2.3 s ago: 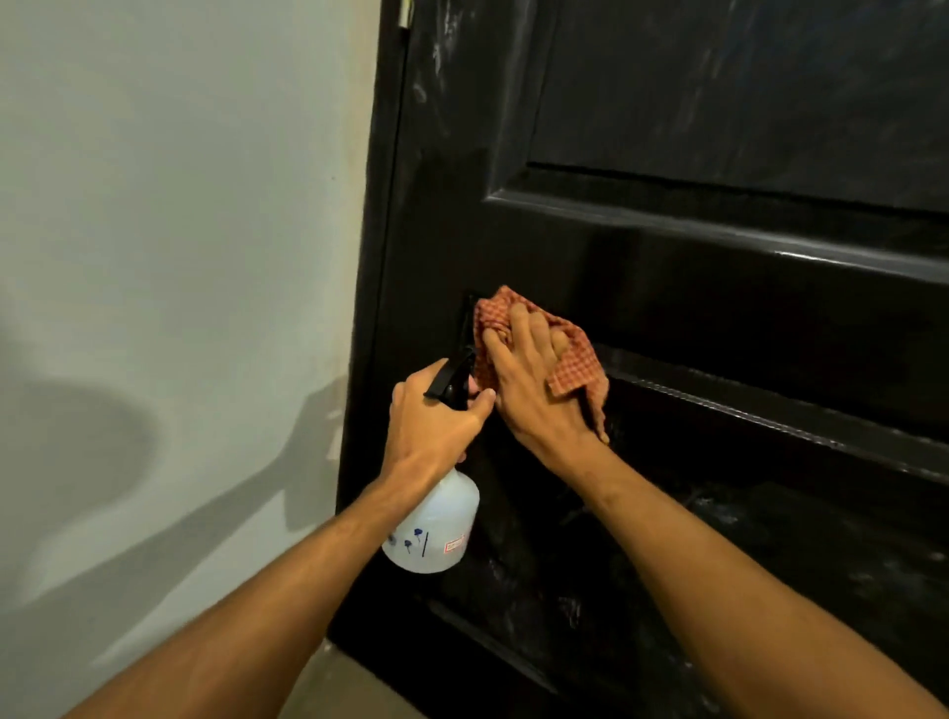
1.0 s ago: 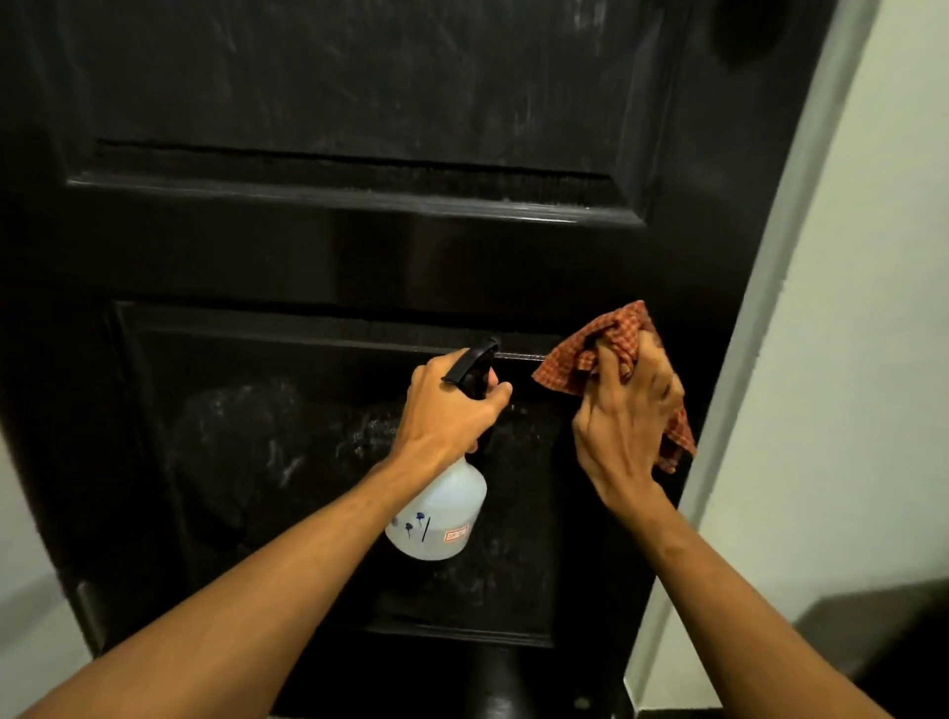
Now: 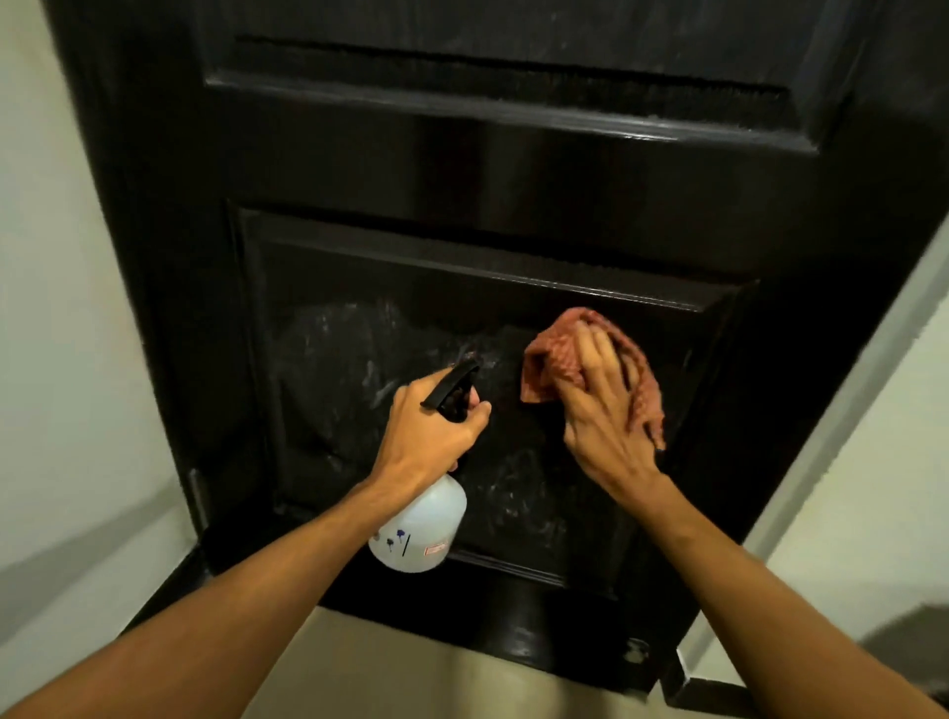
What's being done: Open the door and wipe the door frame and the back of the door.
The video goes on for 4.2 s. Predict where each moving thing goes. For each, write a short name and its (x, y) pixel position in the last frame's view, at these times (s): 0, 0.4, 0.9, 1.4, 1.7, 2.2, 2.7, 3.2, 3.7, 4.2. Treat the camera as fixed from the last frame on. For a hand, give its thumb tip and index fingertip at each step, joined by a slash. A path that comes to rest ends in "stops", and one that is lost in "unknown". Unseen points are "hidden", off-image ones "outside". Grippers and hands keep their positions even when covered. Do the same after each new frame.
translucent spray bottle with black trigger: (426, 492) (321, 500) (215, 499) (215, 534) (240, 560) (290, 557) (331, 562) (404, 568) (448, 578) (429, 573)
red checkered cloth: (593, 366) (488, 334) (311, 340) (310, 379) (345, 501) (405, 494) (472, 510) (564, 534) (599, 525) (589, 503)
left hand: (484, 402)/(475, 407) (362, 406)/(354, 419) (257, 404)/(243, 413) (257, 440)/(245, 447) (287, 468)/(276, 474) (339, 474)/(327, 482) (381, 486)/(372, 493) (457, 500)/(449, 505) (506, 513)/(498, 516) (484, 496)/(471, 503)
right hand: (580, 401)/(561, 341) (484, 376)/(449, 321) (310, 376)/(265, 335) (307, 415)/(269, 375) (341, 534)/(301, 498) (390, 532)/(362, 478) (450, 555)/(432, 495) (532, 548)/(540, 508) (569, 548)/(578, 502) (557, 526)/(574, 474)

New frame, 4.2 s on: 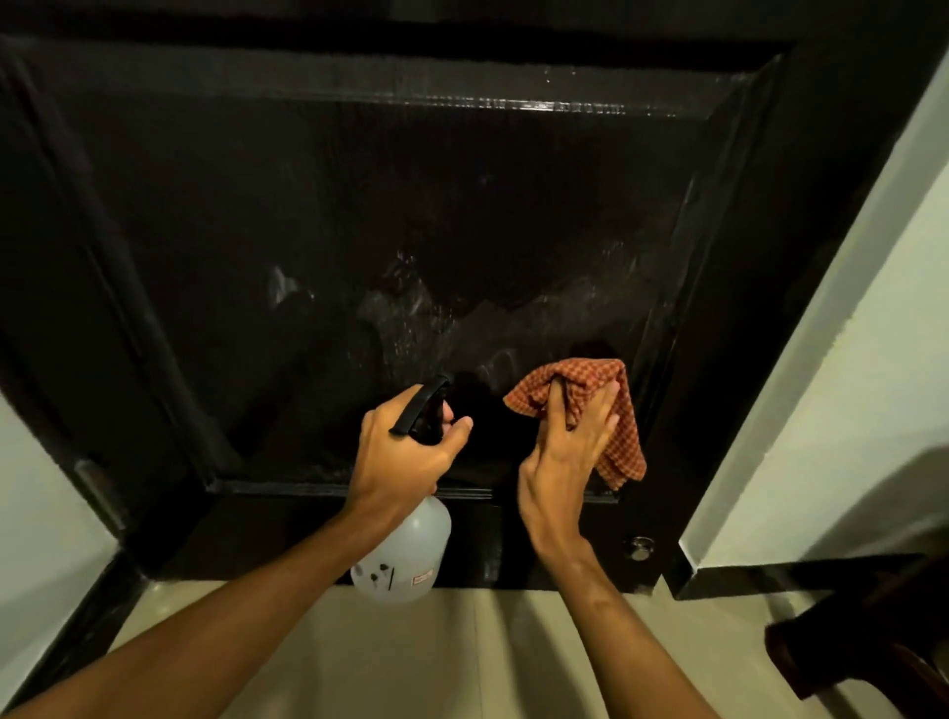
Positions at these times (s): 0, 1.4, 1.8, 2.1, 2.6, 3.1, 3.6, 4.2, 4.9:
translucent spray bottle with black trigger: (408, 519) (218, 484) (377, 442) (469, 436) (549, 388) (609, 377) (604, 351) (505, 528) (395, 626)
red checkered cloth: (584, 406) (369, 341) (538, 339) (618, 294) (681, 221) (756, 166) (723, 144) (600, 449) (493, 494)
left hand: (461, 416)/(446, 427) (261, 362)/(253, 370) (427, 335)/(418, 341) (519, 329)/(513, 334) (607, 275)/(600, 281) (676, 255)/(669, 269) (682, 224)/(663, 233) (561, 436)/(552, 444) (445, 520)/(431, 513)
right hand: (550, 440)/(564, 376) (376, 397)/(307, 325) (505, 389)/(491, 319) (581, 344)/(585, 268) (635, 259)/(646, 197) (732, 208)/(767, 148) (687, 197)/(709, 104) (592, 494)/(598, 443) (483, 506)/(504, 477)

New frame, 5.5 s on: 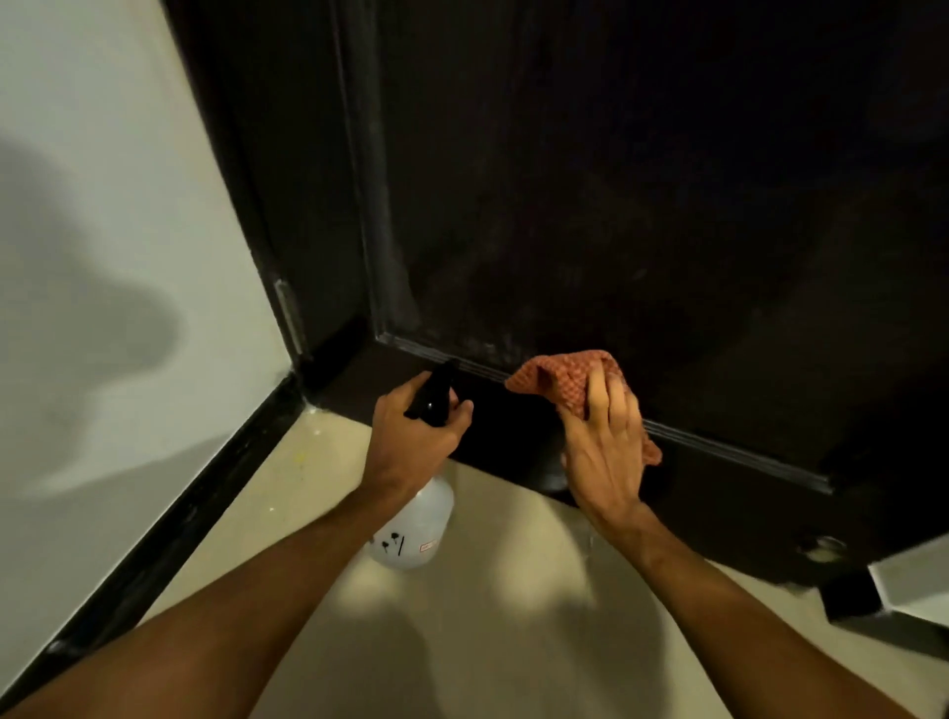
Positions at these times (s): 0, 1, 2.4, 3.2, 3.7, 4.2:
translucent spray bottle with black trigger: (417, 495) (324, 464) (268, 340) (252, 204) (287, 174) (538, 134)
red checkered cloth: (581, 390) (348, 303) (336, 179) outside outside outside
left hand: (467, 402)/(458, 408) (355, 367)/(347, 357) (299, 191)/(294, 198) (277, 10)/(255, 23) outside outside
right hand: (577, 436)/(570, 375) (391, 330)/(359, 295) (400, 257)/(339, 188) outside outside outside

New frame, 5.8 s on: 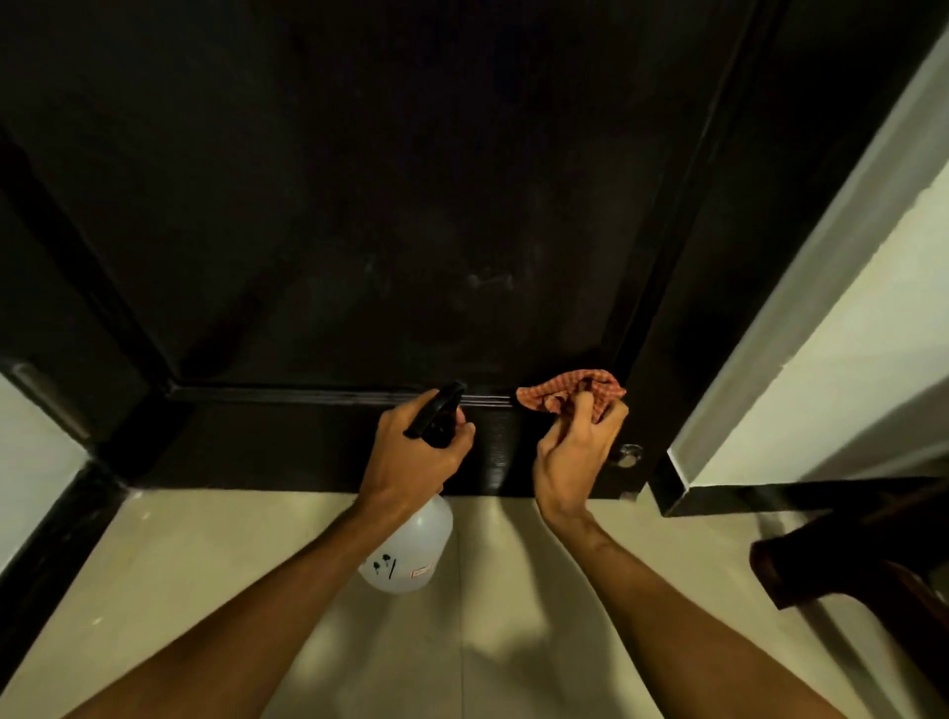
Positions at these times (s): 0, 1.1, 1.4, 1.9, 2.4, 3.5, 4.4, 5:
translucent spray bottle with black trigger: (412, 514) (47, 572) (59, 557) (65, 562) (120, 514) (300, 460) (424, 474) (358, 408)
red checkered cloth: (574, 394) (158, 395) (150, 387) (172, 401) (220, 341) (411, 344) (575, 412) (593, 338)
left hand: (471, 423)/(461, 425) (89, 453)/(67, 450) (97, 440)/(75, 435) (111, 439)/(75, 432) (161, 394)/(154, 398) (361, 353)/(354, 356) (486, 384)/(482, 388) (419, 292)/(409, 299)
right hand: (567, 426)/(571, 399) (192, 432)/(177, 406) (189, 416)/(177, 391) (199, 435)/(189, 411) (250, 364)/(226, 336) (426, 368)/(421, 330) (576, 404)/(637, 410) (544, 341)/(596, 322)

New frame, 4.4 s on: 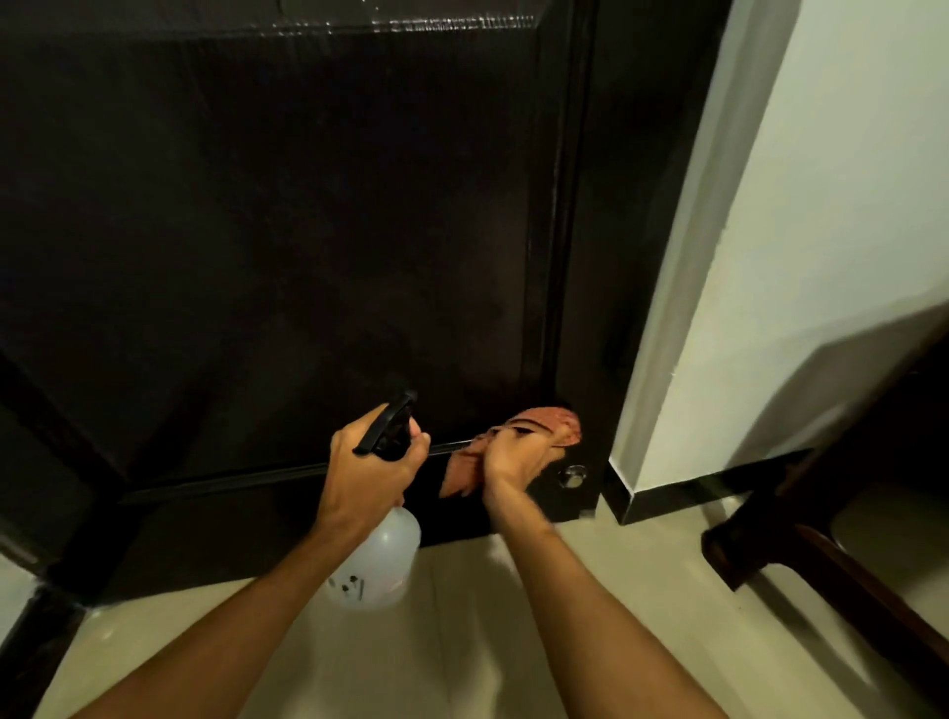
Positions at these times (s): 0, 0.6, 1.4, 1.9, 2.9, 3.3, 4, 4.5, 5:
translucent spray bottle with black trigger: (375, 526) (301, 478) outside outside outside outside outside outside outside
red checkered cloth: (515, 442) (510, 377) (7, 44) outside outside outside outside outside outside
left hand: (421, 434)/(417, 439) (344, 367)/(335, 375) outside outside outside outside outside outside outside
right hand: (513, 435)/(568, 430) (468, 387)/(512, 362) (28, 134)/outside outside outside outside outside outside outside

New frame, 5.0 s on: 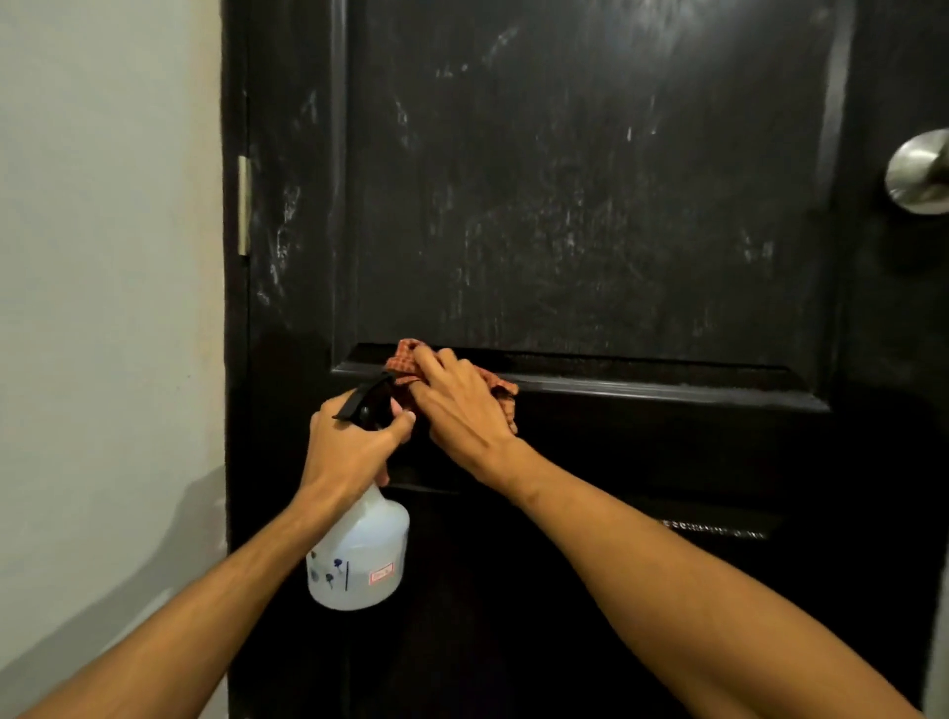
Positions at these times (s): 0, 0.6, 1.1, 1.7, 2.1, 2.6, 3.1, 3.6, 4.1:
translucent spray bottle with black trigger: (363, 519) (611, 545) (548, 535) (693, 535) (659, 548) (451, 506) (292, 419) outside outside
red checkered cloth: (445, 378) (838, 408) (627, 385) (891, 333) (924, 438) (630, 344) (418, 308) outside outside
left hand: (407, 414)/(399, 419) (687, 445)/(669, 459) (619, 436)/(602, 447) (762, 432)/(749, 445) (729, 447)/(712, 458) (501, 405)/(489, 416) (346, 332)/(330, 337) outside outside
right hand: (433, 408)/(434, 402) (835, 427)/(828, 401) (642, 434)/(624, 398) (903, 380)/(902, 340) (909, 500)/(896, 457) (643, 395)/(624, 350) (453, 342)/(426, 307) outside outside

